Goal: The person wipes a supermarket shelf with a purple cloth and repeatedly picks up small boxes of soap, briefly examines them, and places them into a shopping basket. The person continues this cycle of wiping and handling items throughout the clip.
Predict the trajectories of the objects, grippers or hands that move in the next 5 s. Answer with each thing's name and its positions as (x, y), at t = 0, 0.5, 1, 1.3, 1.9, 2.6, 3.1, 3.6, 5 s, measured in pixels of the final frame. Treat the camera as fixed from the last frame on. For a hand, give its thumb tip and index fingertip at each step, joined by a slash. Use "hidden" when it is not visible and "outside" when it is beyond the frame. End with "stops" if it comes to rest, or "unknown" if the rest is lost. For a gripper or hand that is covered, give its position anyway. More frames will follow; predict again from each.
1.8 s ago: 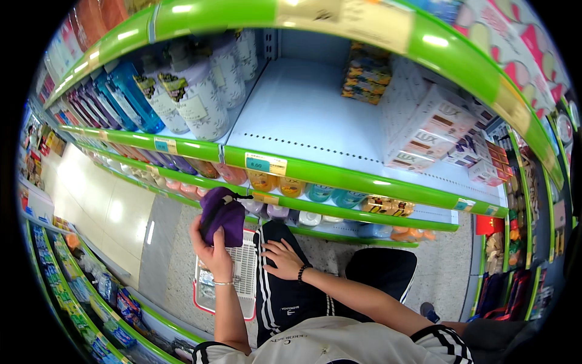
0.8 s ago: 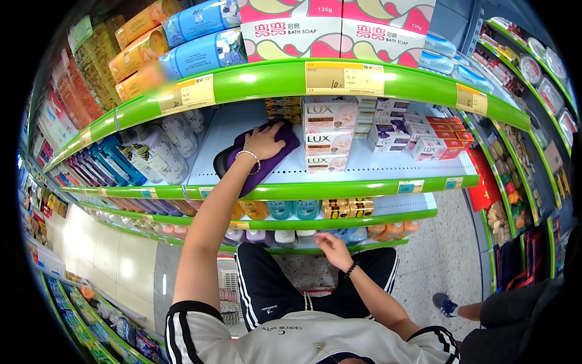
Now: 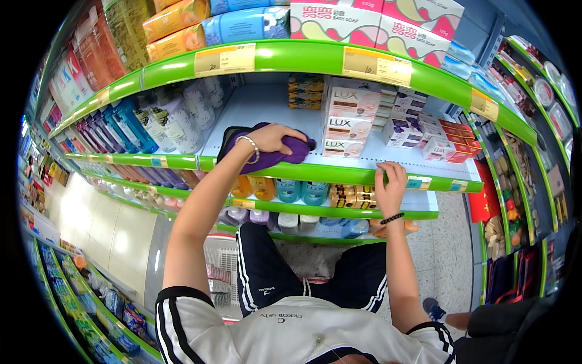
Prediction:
purple cleaning cloth: (267, 147) (276, 149) (276, 153) (234, 151) (212, 266) (237, 245) (239, 243) (229, 238) (229, 238)
left hand: (291, 156)/(306, 140) (309, 157)/(310, 136) (306, 157)/(305, 131) (258, 151)/(252, 131) (212, 253)/(211, 252) (233, 244)/(227, 241) (237, 245)/(225, 245) (234, 214)/(231, 210) (280, 136)/(273, 104)
right hand: (379, 171)/(379, 169) (377, 169)/(376, 171) (376, 170)/(377, 170) (379, 169)/(378, 169) (396, 169)/(393, 168) (405, 172)/(403, 170) (401, 173)/(400, 171) (382, 172)/(382, 171) (375, 169)/(376, 170)

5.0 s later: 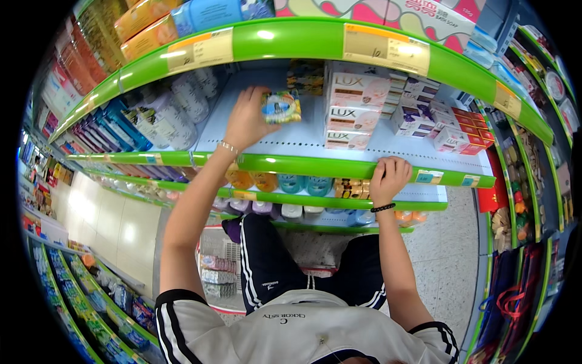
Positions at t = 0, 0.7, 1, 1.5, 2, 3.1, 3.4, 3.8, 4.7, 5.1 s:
small yellow and blue soap box: (281, 107) (330, 233) (331, 230) (324, 230) (309, 233) (290, 235) (269, 244) (224, 255) (239, 253) (237, 253)
left hand: (277, 126)/(268, 92) (324, 244)/(323, 212) (327, 242)/(331, 208) (324, 252)/(319, 205) (311, 254)/(300, 206) (291, 253)/(301, 237) (285, 257)/(281, 246) (248, 256)/(249, 255) (253, 248)/(252, 264) (248, 247)/(256, 260)
right hand: (382, 161)/(383, 162) (360, 216)/(326, 209) (351, 216)/(327, 209) (349, 215)/(335, 205) (336, 221)/(334, 206) (315, 218)/(304, 217) (288, 233)/(284, 224) (245, 246)/(244, 233) (236, 244)/(234, 241) (235, 245)/(234, 241)

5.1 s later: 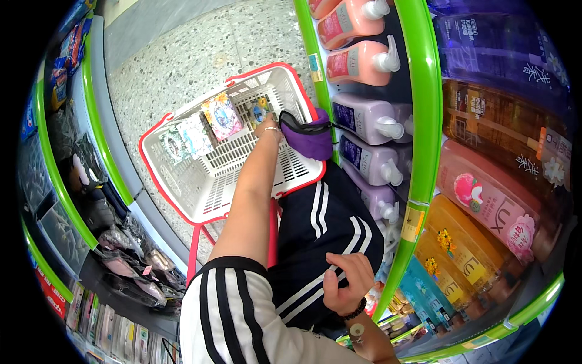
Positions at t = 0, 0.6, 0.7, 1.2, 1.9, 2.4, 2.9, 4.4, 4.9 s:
purple cleaning cloth: (308, 136) (308, 136) (308, 136) (316, 145) hidden (487, 333) (487, 328) (469, 338) (487, 320)
left hand: (274, 113)/(257, 127) (264, 108)/(253, 119) (262, 110)/(258, 119) (300, 129)/(298, 120) outside/(492, 349) (473, 313)/(492, 299) (478, 304)/(495, 293) (444, 322)/(479, 302) (467, 306)/(492, 288)
right hand: (327, 269)/(330, 255) (327, 271)/(329, 259) (328, 270)/(330, 258) (324, 259)/(326, 258) outside outside/(395, 360) (406, 360)/(408, 357) (422, 347)/(421, 346) (421, 347)/(421, 346)

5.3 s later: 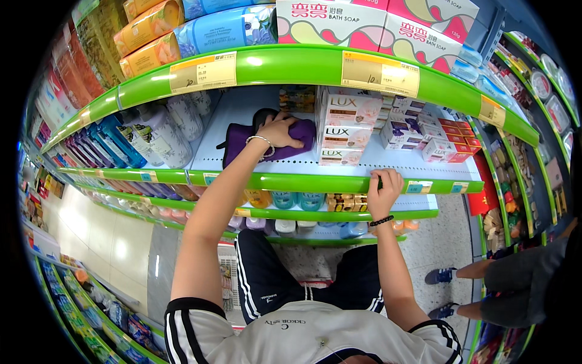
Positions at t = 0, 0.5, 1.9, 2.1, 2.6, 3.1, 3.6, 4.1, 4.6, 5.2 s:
purple cleaning cloth: (269, 138) (272, 154) (214, 240) (230, 244) stops
small yellow and blue soap box: hidden hidden hidden hidden hidden hidden (304, 105) (293, 100) (298, 206) (319, 232)
left hand: (300, 149)/(295, 121) (304, 169)/(299, 138) (215, 247)/(213, 237) (237, 255)/(232, 243) (226, 236)/(225, 232) (281, 129)/(275, 109) (301, 109)/(298, 87) (289, 119)/(278, 92) (294, 228)/(283, 182) (315, 250)/(317, 212)
right hand: (375, 175)/(375, 174) (375, 173)/(375, 174) (396, 173)/(392, 168) (397, 174)/(393, 169) (388, 177)/(385, 173) (376, 176)/(375, 172) (374, 178)/(374, 174) (374, 177)/(373, 173) (342, 205)/(321, 189) (330, 226)/(310, 216)

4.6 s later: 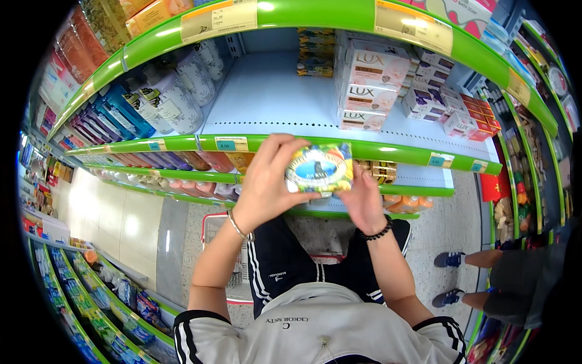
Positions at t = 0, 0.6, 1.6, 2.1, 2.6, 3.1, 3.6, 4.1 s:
small yellow and blue soap box: (319, 168) (339, 200) (329, 208) (271, 227) (230, 231) (244, 243) (239, 244) (234, 245)
left hand: (312, 194)/(303, 143) (333, 221)/(337, 178) (322, 231)/(307, 185) (271, 250)/(266, 227) (241, 234)/(245, 236) (253, 238)/(255, 251) (247, 237)/(253, 246) (242, 235)/(248, 239)
right hand: (365, 171)/(341, 155) (349, 195)/(328, 185) (348, 199)/(342, 188) (285, 214)/(278, 211) (245, 225)/(242, 211) (252, 222)/(251, 219) stops

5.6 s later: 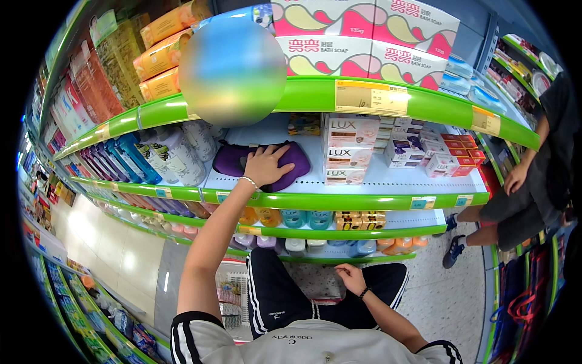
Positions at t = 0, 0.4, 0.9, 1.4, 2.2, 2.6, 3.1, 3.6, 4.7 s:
purple cleaning cloth: (262, 164) (261, 156) (276, 156) (276, 175) (274, 149) (254, 171) (274, 178) (192, 263) (242, 261)
left hand: (290, 168)/(283, 146) (290, 154)/(284, 137) (302, 162)/(305, 145) (306, 187)/(310, 165) (302, 154)/(300, 133) (274, 187)/(286, 158) (307, 185)/(305, 158) (197, 263)/(180, 245) (238, 264)/(234, 257)
right hand: (337, 270)/(335, 267) (348, 261)/(345, 258) (371, 228)/(369, 223) (385, 192)/(385, 187) (383, 193)/(381, 192) (384, 193)/(381, 192) (385, 191)/(381, 190) (393, 190)/(388, 185) (407, 192)/(403, 187)

